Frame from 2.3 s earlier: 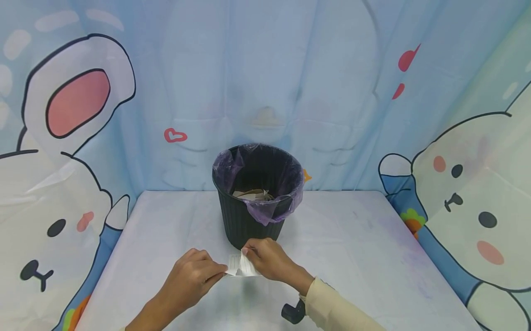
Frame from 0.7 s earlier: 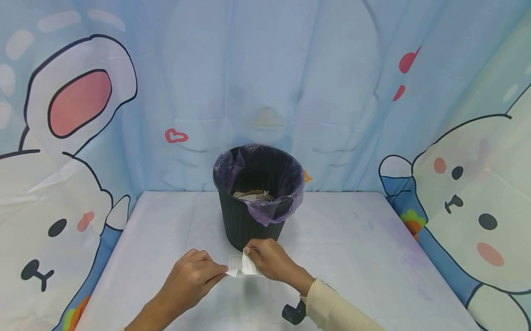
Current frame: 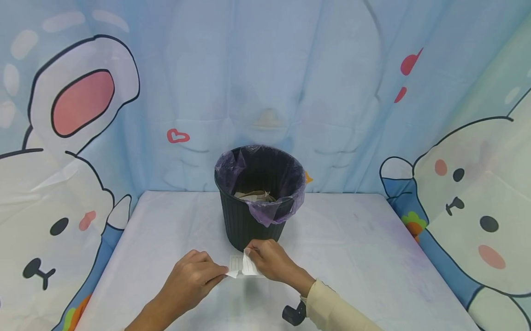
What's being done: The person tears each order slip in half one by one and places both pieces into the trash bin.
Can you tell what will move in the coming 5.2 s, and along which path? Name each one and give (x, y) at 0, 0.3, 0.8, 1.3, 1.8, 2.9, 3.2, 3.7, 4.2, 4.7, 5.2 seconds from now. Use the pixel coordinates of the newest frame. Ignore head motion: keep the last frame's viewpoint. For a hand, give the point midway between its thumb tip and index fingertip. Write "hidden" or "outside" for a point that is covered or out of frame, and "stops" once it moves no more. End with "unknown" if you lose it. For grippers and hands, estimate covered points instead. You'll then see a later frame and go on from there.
white lined paper order slip: (243, 269) (243, 270) (242, 270) (243, 271) (243, 271) (252, 212) (257, 181) (254, 183) (260, 196) hidden hidden
left hand: (242, 271) (242, 271) (241, 271) (241, 271) (242, 272) (244, 197) (248, 174) (253, 173) (253, 176) (234, 210) (226, 257)
right hand: (262, 250) (263, 249) (262, 249) (262, 249) (263, 249) (283, 205) (288, 169) (282, 170) (292, 170) (308, 224) (290, 255)

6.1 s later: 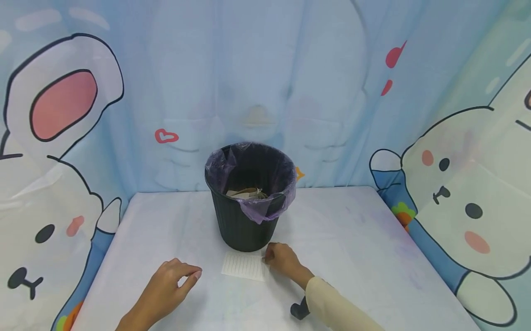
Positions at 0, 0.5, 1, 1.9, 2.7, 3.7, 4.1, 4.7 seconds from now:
white lined paper order slip: (245, 266) (245, 264) (236, 273) (232, 277) (233, 286) (235, 281) stops
left hand: (218, 270) (227, 268) (237, 255) (240, 268) (243, 270) (242, 265) stops
right hand: (280, 256) (278, 253) (269, 259) (254, 259) (250, 267) (251, 263) stops

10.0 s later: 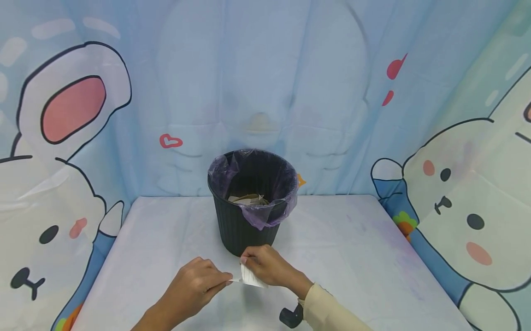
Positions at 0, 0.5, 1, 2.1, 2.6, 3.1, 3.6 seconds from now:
white lined paper order slip: (241, 278) (242, 278) (243, 278) (252, 219) (252, 179) (249, 186) (250, 184)
left hand: (246, 277) (247, 276) (249, 277) (242, 205) (245, 178) (253, 181) (254, 179)
right hand: (257, 259) (257, 259) (259, 259) (273, 217) (282, 163) (275, 177) (277, 176)

